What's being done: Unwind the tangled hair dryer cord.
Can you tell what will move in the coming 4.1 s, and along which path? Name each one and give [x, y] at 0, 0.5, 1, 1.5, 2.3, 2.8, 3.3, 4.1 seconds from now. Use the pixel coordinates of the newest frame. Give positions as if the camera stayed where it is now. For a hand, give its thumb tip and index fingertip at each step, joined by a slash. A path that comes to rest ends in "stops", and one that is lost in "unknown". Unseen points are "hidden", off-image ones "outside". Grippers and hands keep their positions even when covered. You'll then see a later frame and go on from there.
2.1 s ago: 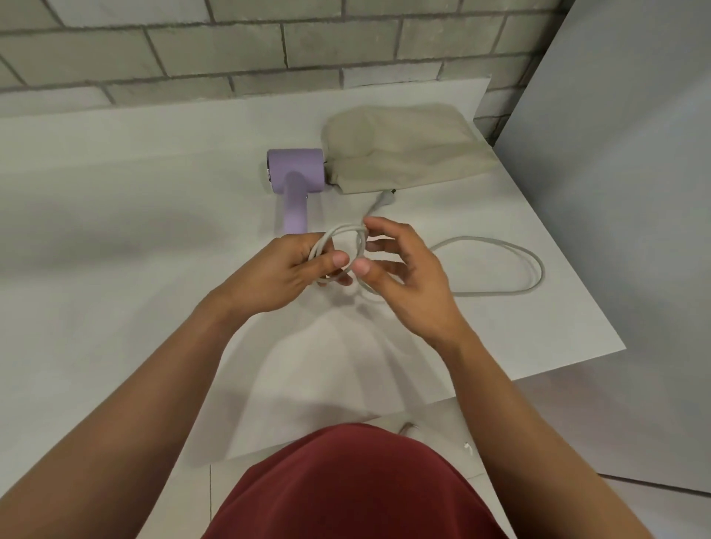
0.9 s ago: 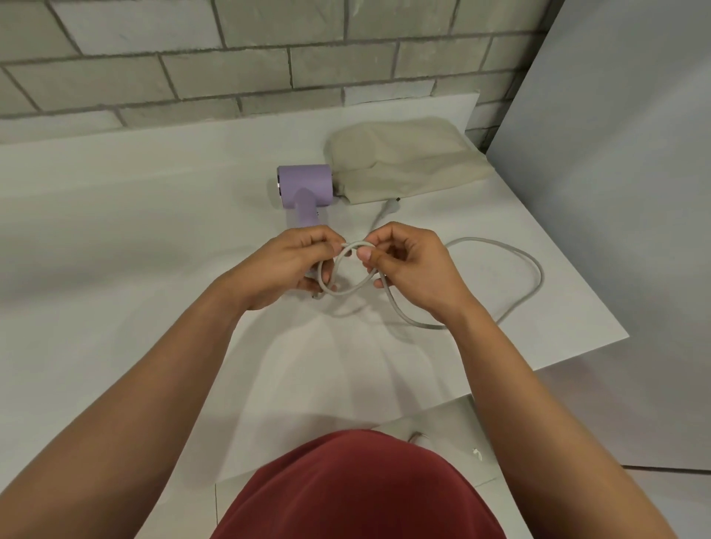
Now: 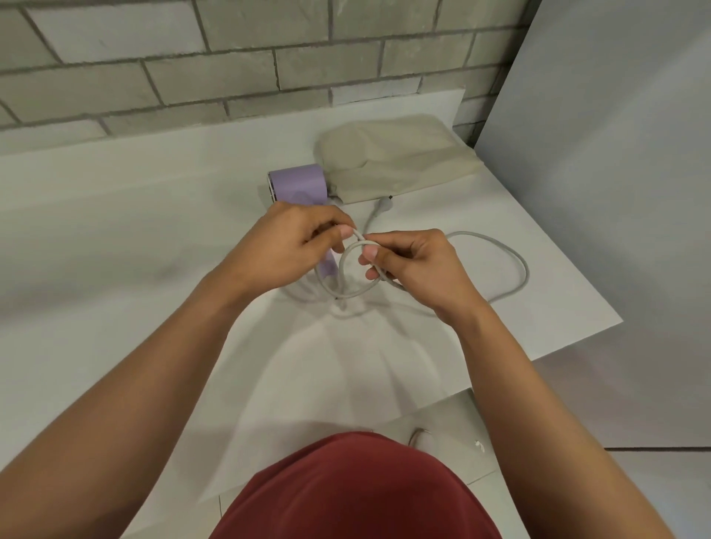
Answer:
grey hair dryer cord: [361, 256] [362, 253] [361, 236] [354, 237] [346, 248] [350, 246] [358, 242] [352, 243]
left hand: [343, 226]/[353, 233] [321, 224]/[332, 203] [296, 180]/[299, 189] [347, 226]/[344, 227] [334, 248]/[349, 231] [274, 195]/[281, 195] [307, 198]/[303, 209] [319, 214]/[317, 218]
right hand: [370, 248]/[360, 245] [367, 244]/[355, 239] [372, 239]/[363, 237] [360, 240]/[345, 233] [353, 246]/[345, 255] [367, 242]/[360, 254] [372, 242]/[361, 238] [362, 241]/[352, 244]

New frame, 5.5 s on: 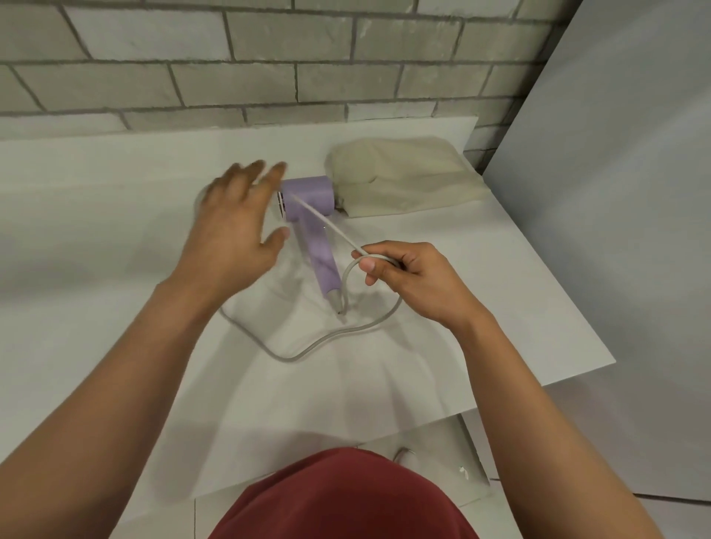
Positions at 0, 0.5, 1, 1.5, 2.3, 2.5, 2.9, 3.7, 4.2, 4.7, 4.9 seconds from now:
grey hair dryer cord: [353, 264] [357, 263] [350, 270] [324, 339] [310, 352] [318, 343] [339, 335] [428, 293] [441, 300] [474, 353] [515, 302]
left hand: [283, 228]/[276, 171] [309, 199]/[309, 200] [344, 264]/[354, 248] [243, 179]/[258, 177] [277, 190]/[311, 186] [320, 202]/[353, 205] [399, 185]/[409, 155] [358, 359]/[320, 353] [375, 282]/[374, 271] [551, 318]/[534, 281] [532, 252]/[499, 230]
right hand: [364, 258]/[354, 256] [368, 258]/[358, 253] [360, 266]/[346, 263] [381, 264]/[370, 262] [390, 278]/[381, 230] [374, 273]/[369, 234] [346, 253]/[333, 252] [615, 141]/[572, 139] [527, 225]/[504, 224] [471, 258]/[484, 233] [519, 240]/[495, 239]

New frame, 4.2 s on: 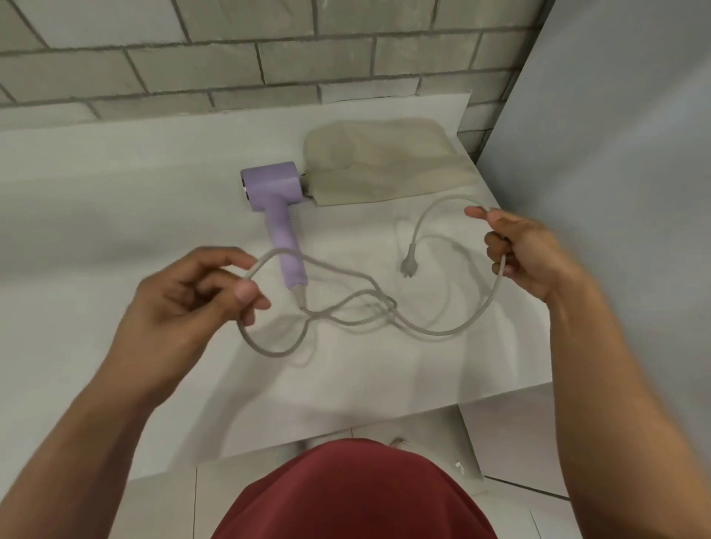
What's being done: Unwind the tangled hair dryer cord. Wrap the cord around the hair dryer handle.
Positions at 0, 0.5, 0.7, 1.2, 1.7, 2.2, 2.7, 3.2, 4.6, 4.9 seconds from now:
purple hair dryer: [276, 203] [276, 203] [276, 203] [276, 203] [276, 203] [276, 203] [274, 198] [230, 189] [159, 200] [172, 211]
grey hair dryer cord: [372, 298] [419, 355] [440, 304] [418, 299] [400, 298] [375, 298] [327, 274] [339, 260] [336, 290] [353, 291]
left hand: [251, 281]/[257, 268] [463, 325]/[449, 283] [464, 249]/[425, 224] [384, 264]/[380, 267] [317, 354]/[333, 344] [288, 347]/[312, 339] [264, 249]/[287, 239] [275, 238]/[304, 227] [264, 220]/[328, 202] [292, 249]/[330, 224]
right hand: [494, 215]/[472, 214] [441, 250]/[460, 223] [475, 233]/[450, 231] [489, 250]/[475, 236] [468, 236]/[478, 222] [343, 368]/[341, 358] [313, 290]/[316, 287] [311, 233]/[317, 227] [330, 252]/[327, 257] [331, 206]/[334, 213]

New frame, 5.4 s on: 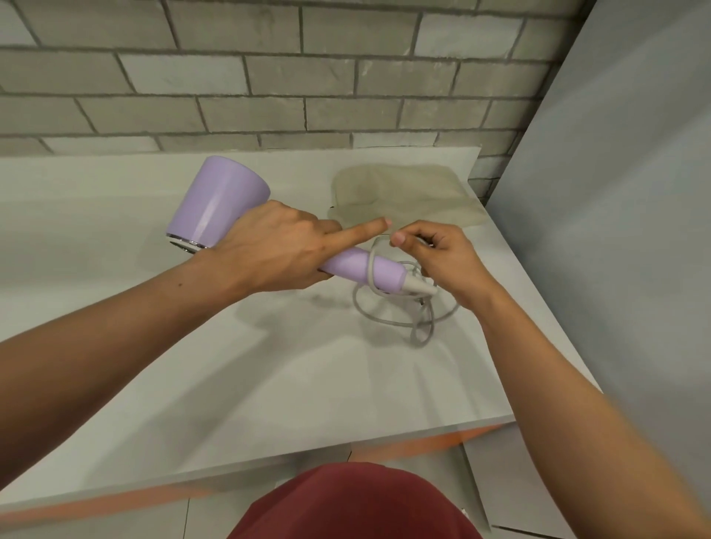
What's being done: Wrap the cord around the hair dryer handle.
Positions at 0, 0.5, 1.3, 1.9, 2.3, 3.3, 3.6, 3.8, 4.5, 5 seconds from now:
purple hair dryer: [237, 218] [224, 206] [250, 234] [248, 236] [260, 231] [308, 255] [308, 279] [303, 290] [250, 264] [268, 229]
grey hair dryer cord: [394, 298] [395, 267] [391, 300] [377, 297] [427, 272] [436, 286] [436, 293] [386, 327] [355, 304] [375, 275]
left hand: [325, 256]/[377, 215] [320, 231]/[367, 196] [367, 313]/[355, 271] [360, 314]/[324, 279] [368, 308]/[348, 249] [313, 244]/[291, 244] [304, 264]/[294, 258] [296, 275]/[294, 261] [232, 249]/[243, 233] [254, 212]/[255, 205]
right hand: [396, 234]/[393, 243] [351, 294]/[336, 289] [382, 242]/[378, 246] [367, 302]/[356, 255] [359, 312]/[367, 259] [373, 311]/[390, 284] [368, 347]/[380, 296] [392, 301]/[377, 302] [357, 276]/[361, 285] [336, 296]/[333, 271]

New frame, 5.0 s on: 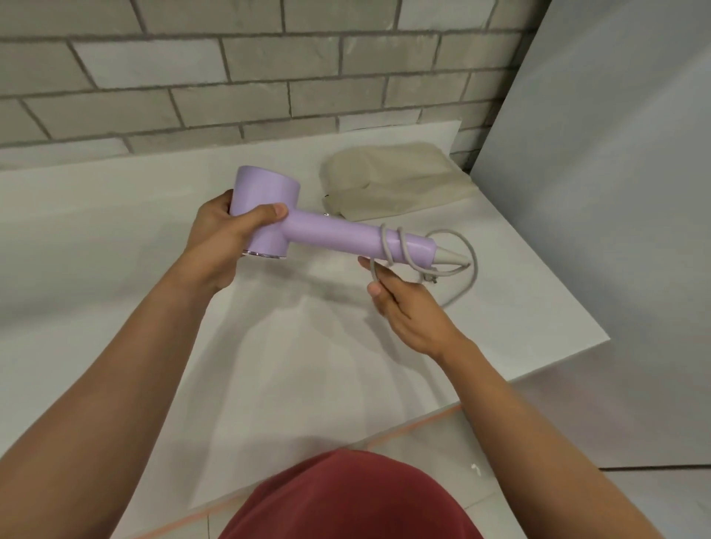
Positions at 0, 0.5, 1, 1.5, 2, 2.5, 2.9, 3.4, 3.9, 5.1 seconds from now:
purple hair dryer: [297, 224] [302, 225] [329, 258] [344, 255] [340, 224] [326, 227] [328, 239] [348, 269] [364, 255] [326, 220]
grey hair dryer cord: [407, 258] [415, 257] [428, 283] [432, 273] [432, 230] [421, 235] [421, 255] [439, 300] [449, 289] [419, 228]
left hand: [282, 208]/[272, 201] [292, 208]/[263, 204] [321, 247]/[293, 228] [327, 245]/[312, 222] [324, 211]/[307, 209] [318, 211]/[288, 213] [320, 224]/[284, 218] [339, 256]/[317, 236] [347, 240]/[335, 222] [319, 205]/[287, 202]
right hand: [372, 284]/[361, 259] [415, 292]/[402, 289] [441, 203]/[435, 205] [428, 226]/[413, 225] [408, 259]/[388, 251] [410, 294]/[399, 292] [436, 297]/[419, 295] [455, 244]/[435, 241] [440, 238]/[424, 226] [416, 302]/[389, 296]

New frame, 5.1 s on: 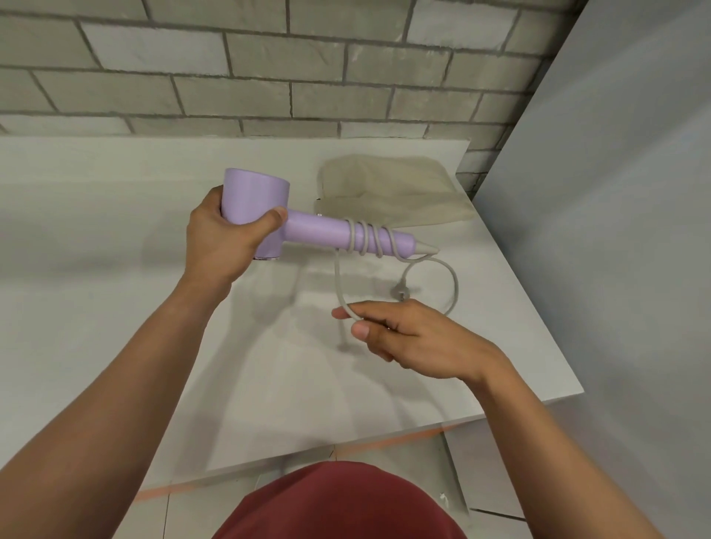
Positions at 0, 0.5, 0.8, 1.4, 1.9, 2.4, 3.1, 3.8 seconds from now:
purple hair dryer: [289, 224] [309, 256] [310, 270] [314, 261] [306, 221] [282, 232] [317, 270] [325, 235]
grey hair dryer cord: [373, 247] [379, 292] [379, 313] [392, 307] [388, 239] [348, 251] [382, 309] [407, 272]
left hand: [279, 209]/[252, 201] [298, 242]/[277, 212] [293, 253]/[288, 224] [286, 242]/[288, 217] [288, 203]/[273, 195] [274, 218]/[239, 194] [303, 257]/[293, 217] [296, 216]/[288, 180]
right hand: [357, 322]/[334, 312] [416, 237]/[405, 237] [415, 210]/[406, 206] [388, 239]/[375, 232] [347, 281]/[334, 270] [356, 310]/[343, 312] [418, 198]/[414, 197] [380, 243]/[370, 246]

